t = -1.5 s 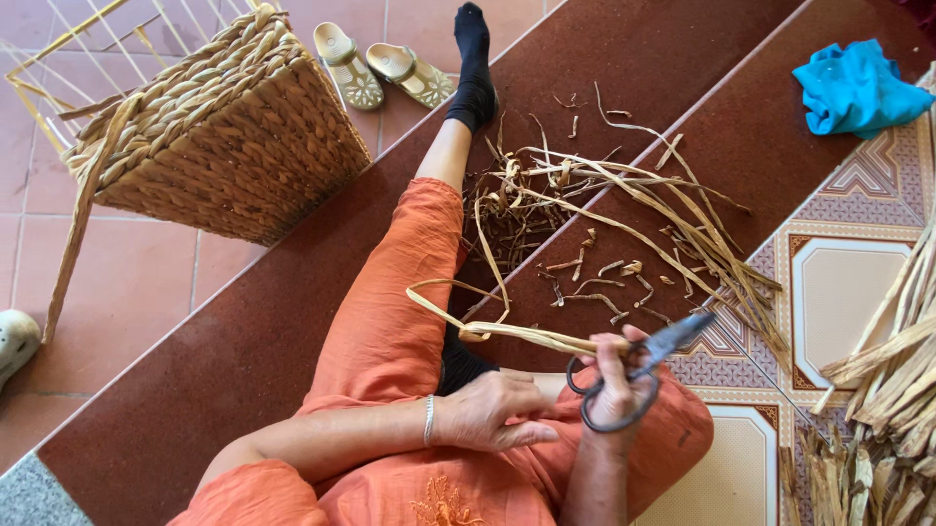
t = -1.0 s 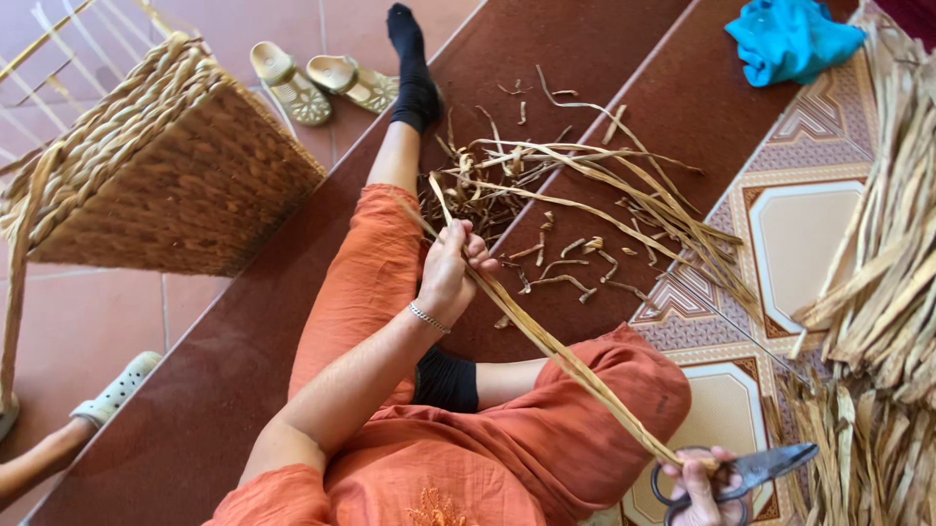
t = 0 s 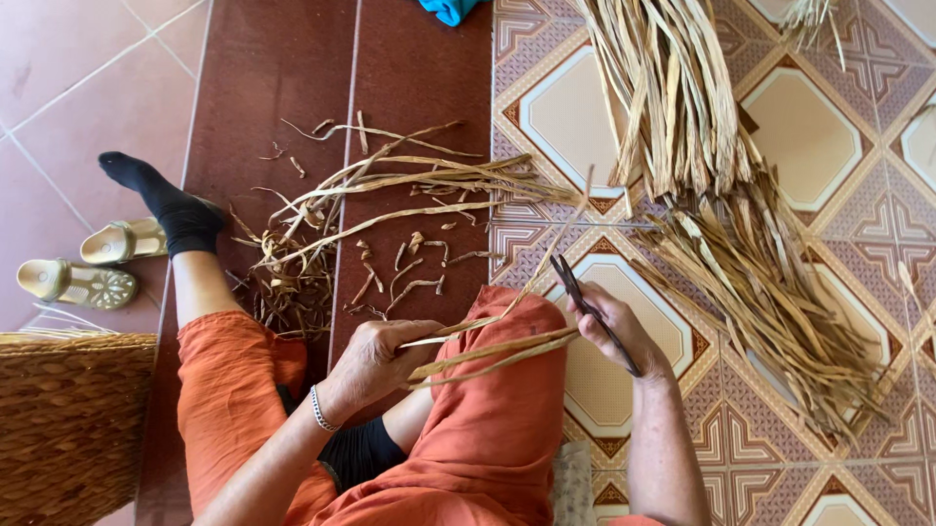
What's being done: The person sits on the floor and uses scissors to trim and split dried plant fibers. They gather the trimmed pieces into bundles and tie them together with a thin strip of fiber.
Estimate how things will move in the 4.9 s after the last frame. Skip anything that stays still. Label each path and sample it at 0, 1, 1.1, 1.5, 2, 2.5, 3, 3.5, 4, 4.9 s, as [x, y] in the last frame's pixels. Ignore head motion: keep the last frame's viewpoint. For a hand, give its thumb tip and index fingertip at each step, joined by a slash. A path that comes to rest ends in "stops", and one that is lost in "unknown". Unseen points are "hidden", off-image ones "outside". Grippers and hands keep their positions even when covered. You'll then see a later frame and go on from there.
black metal scissors: [592, 314] [609, 319] [608, 321] [599, 335] [608, 333] stops
small bunch of dried fiber strips: [468, 355] [439, 355] [437, 354] [426, 339] [425, 305] [701, 208] [801, 323] hidden hidden hidden
bundle of long dried fiber strips: [409, 183] [409, 183] [409, 183] [409, 183] [409, 183] [409, 183] [409, 183] [409, 183] [409, 183] [440, 201]
left hand: [432, 345]/[441, 326] [376, 282]/[387, 272] [357, 266]/[378, 268] [334, 259]/[341, 265] [334, 229]/[343, 245] outside [456, 236]/[461, 231] [397, 263]/[407, 260] [353, 321]/[361, 315] [424, 196]/[419, 187]
right hand: [578, 320]/[566, 306] [589, 326]/[611, 298] [591, 333]/[607, 303] [605, 332]/[609, 321] [551, 374]/[557, 346] [699, 235]/[690, 243] [755, 268]/[749, 268] [684, 277]/[678, 284] [592, 303]/[606, 292] [520, 166]/[513, 170]

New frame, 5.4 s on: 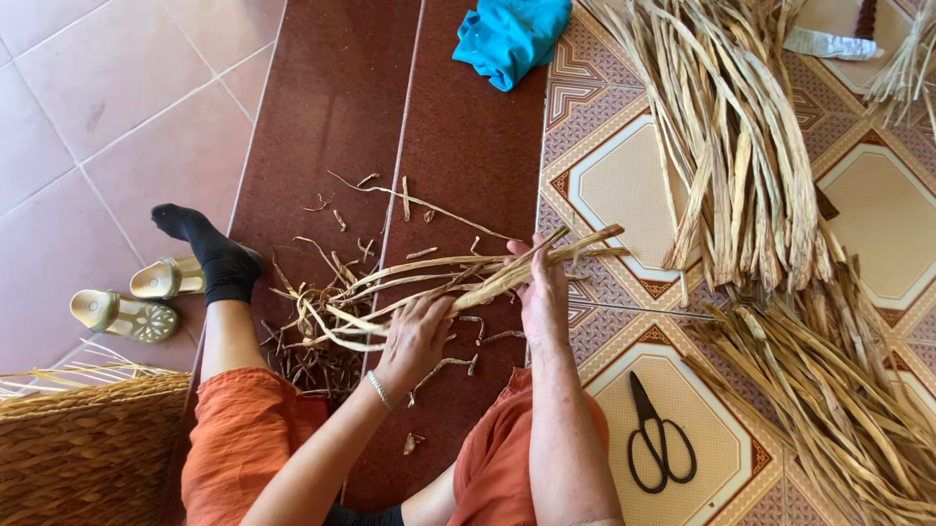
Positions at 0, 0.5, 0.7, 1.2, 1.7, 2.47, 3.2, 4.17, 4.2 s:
bundle of long dried fiber strips: [461, 292] [459, 294] [443, 304] [453, 295] [477, 323] [476, 383] [474, 371] [487, 373] [489, 371]
left hand: [448, 322]/[448, 301] [464, 313]/[463, 312] [444, 329]/[445, 329] [462, 303]/[473, 299] [391, 358]/[392, 348] [464, 295]/[459, 285] [509, 293]/[507, 288] [418, 325]/[429, 310] [444, 318]/[454, 305]
right hand: [543, 253]/[532, 235] [502, 263]/[485, 268] [584, 249]/[549, 243] [480, 292]/[478, 282] [659, 289]/[640, 286] [557, 270]/[543, 271] [530, 272]/[515, 266] [626, 287]/[613, 288] [625, 286]/[611, 288]

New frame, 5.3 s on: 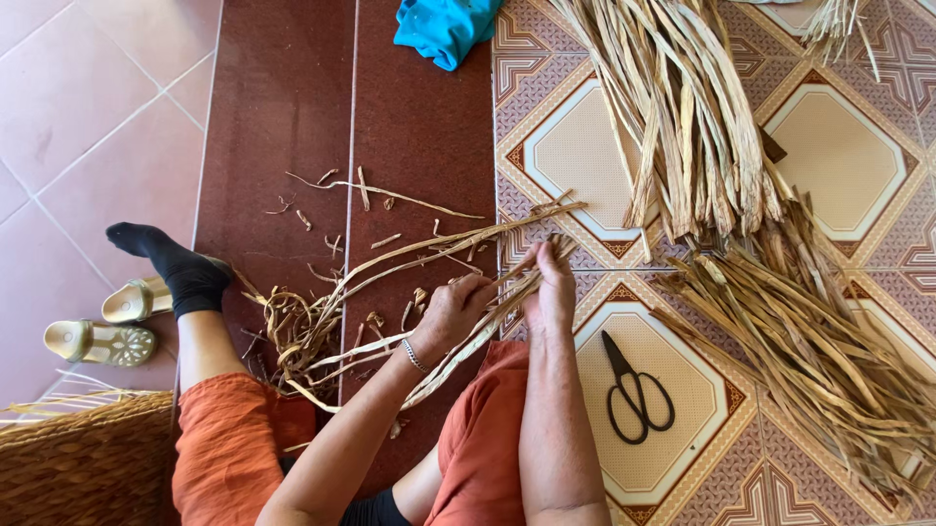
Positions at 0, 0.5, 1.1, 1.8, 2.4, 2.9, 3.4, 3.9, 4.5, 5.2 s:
bundle of long dried fiber strips: [461, 348] [466, 332] [483, 323] [461, 323] [447, 322] [433, 321] [459, 329] [456, 322] [462, 318] [459, 308]
left hand: [492, 290]/[490, 287] [310, 354]/[315, 350] [477, 250]/[470, 225] [460, 293]/[464, 285] [443, 251]/[442, 253] [483, 271]/[483, 268] [402, 346]/[402, 341] [324, 275]/[330, 258] [465, 224]/[464, 223] [409, 308]/[413, 304]
right hand: [547, 241]/[539, 245] [632, 251]/[614, 257] [606, 244]/[594, 246] [563, 237]/[553, 228] [523, 240]/[521, 241] [516, 244]/[511, 242] [610, 241]/[597, 250] [586, 238]/[575, 243] [531, 243]/[523, 237] [583, 236]/[566, 233]

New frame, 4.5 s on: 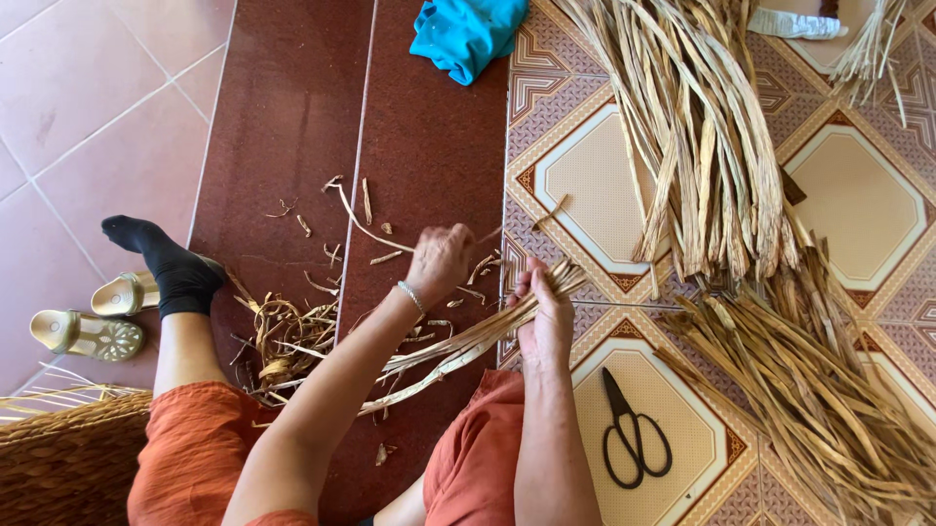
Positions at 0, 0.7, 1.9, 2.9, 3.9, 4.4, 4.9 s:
black metal scissors: [630, 430] [630, 430] [630, 430] [625, 404] [585, 377] [442, 356] [451, 357]
bundle of long dried fiber strips: [461, 345] [458, 333] [416, 317] [376, 317] [357, 327] [340, 308] [341, 318]
left hand: [470, 245]/[469, 243] [406, 328]/[411, 323] [422, 207]/[427, 217] [409, 311]/[419, 304] [386, 330]/[394, 321] [372, 308]/[381, 301] [377, 315]/[384, 316]
right hand: [537, 272]/[529, 265] [591, 270]/[574, 266] [366, 472]/[382, 462] [609, 405]/[636, 387] [591, 410]/[588, 354] [453, 367]/[422, 330] [452, 352]/[432, 325]

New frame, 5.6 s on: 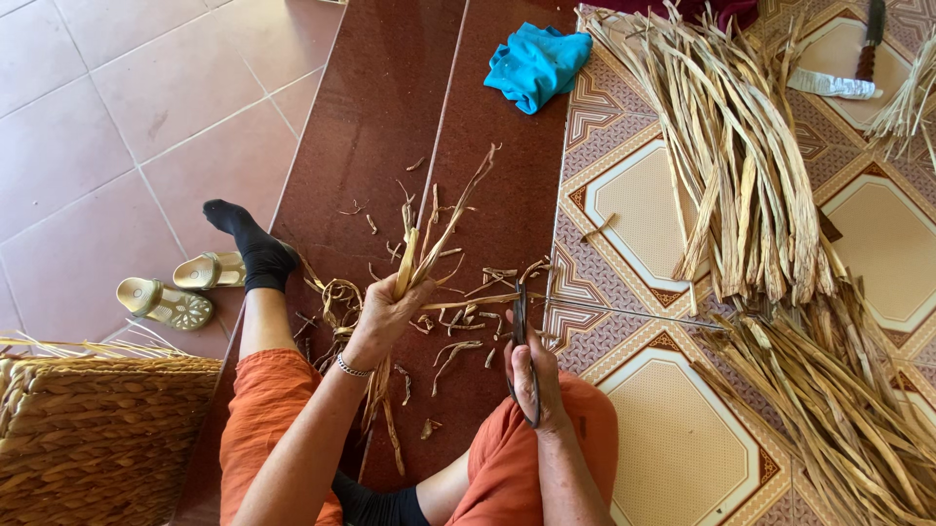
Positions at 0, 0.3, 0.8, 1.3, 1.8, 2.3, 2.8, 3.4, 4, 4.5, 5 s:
black metal scissors: [522, 348] [537, 332] [511, 336] [505, 343] [523, 349] [542, 342] [542, 346] [580, 343] [598, 350] [542, 340] [571, 345]
bundle of long dried fiber strips: [401, 292] [407, 288] [413, 306] [420, 321] [420, 317] [408, 311] [414, 330] [430, 321] [408, 315] [412, 325] [393, 312]
left hand: [427, 284]/[434, 283] [428, 284]/[442, 291] [438, 311]/[450, 310] [447, 331]/[451, 332] [445, 325]/[448, 324] [434, 318]/[440, 322] [441, 344]/[448, 330] [466, 320]/[476, 285] [446, 322]/[456, 293] [420, 341]/[445, 301] [408, 323]/[426, 284]
right hand: [525, 346]/[511, 313] [539, 327]/[525, 298] [516, 334]/[488, 311] [505, 337]/[488, 316] [518, 349]/[510, 309] [557, 331]/[529, 311] [557, 334]/[522, 314] [606, 327]/[571, 305] [621, 338]/[599, 308] [535, 332]/[529, 304] [595, 325]/[554, 313]

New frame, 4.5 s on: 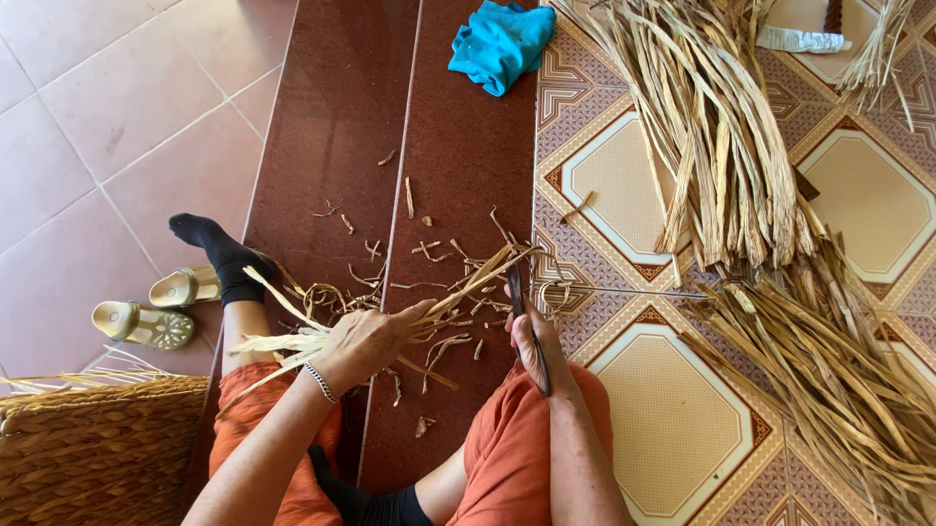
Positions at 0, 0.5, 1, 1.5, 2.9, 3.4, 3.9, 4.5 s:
black metal scissors: [525, 324] [555, 326] [525, 308] [544, 315] [511, 333] stops
bundle of long dried fiber strips: [395, 321] [373, 310] [368, 316] [331, 301] [456, 326] [440, 299] [412, 298] [390, 317]
single long dried fiber strip: hidden hidden hidden hidden [546, 242] [688, 262] [676, 207] [678, 143]
left hand: [405, 336]/[426, 293] [389, 320]/[404, 278] [383, 320]/[397, 282] [348, 302]/[356, 273] [505, 320]/[493, 267] [463, 297]/[467, 298] [426, 308]/[431, 299] [402, 339]/[411, 325]
right hand: [519, 316]/[513, 289] [579, 303]/[539, 294] [560, 282]/[511, 279] [564, 279]/[525, 294] [515, 293]/[515, 293] [698, 257]/[684, 254] [575, 277]/[597, 305] [656, 250]/[658, 251]

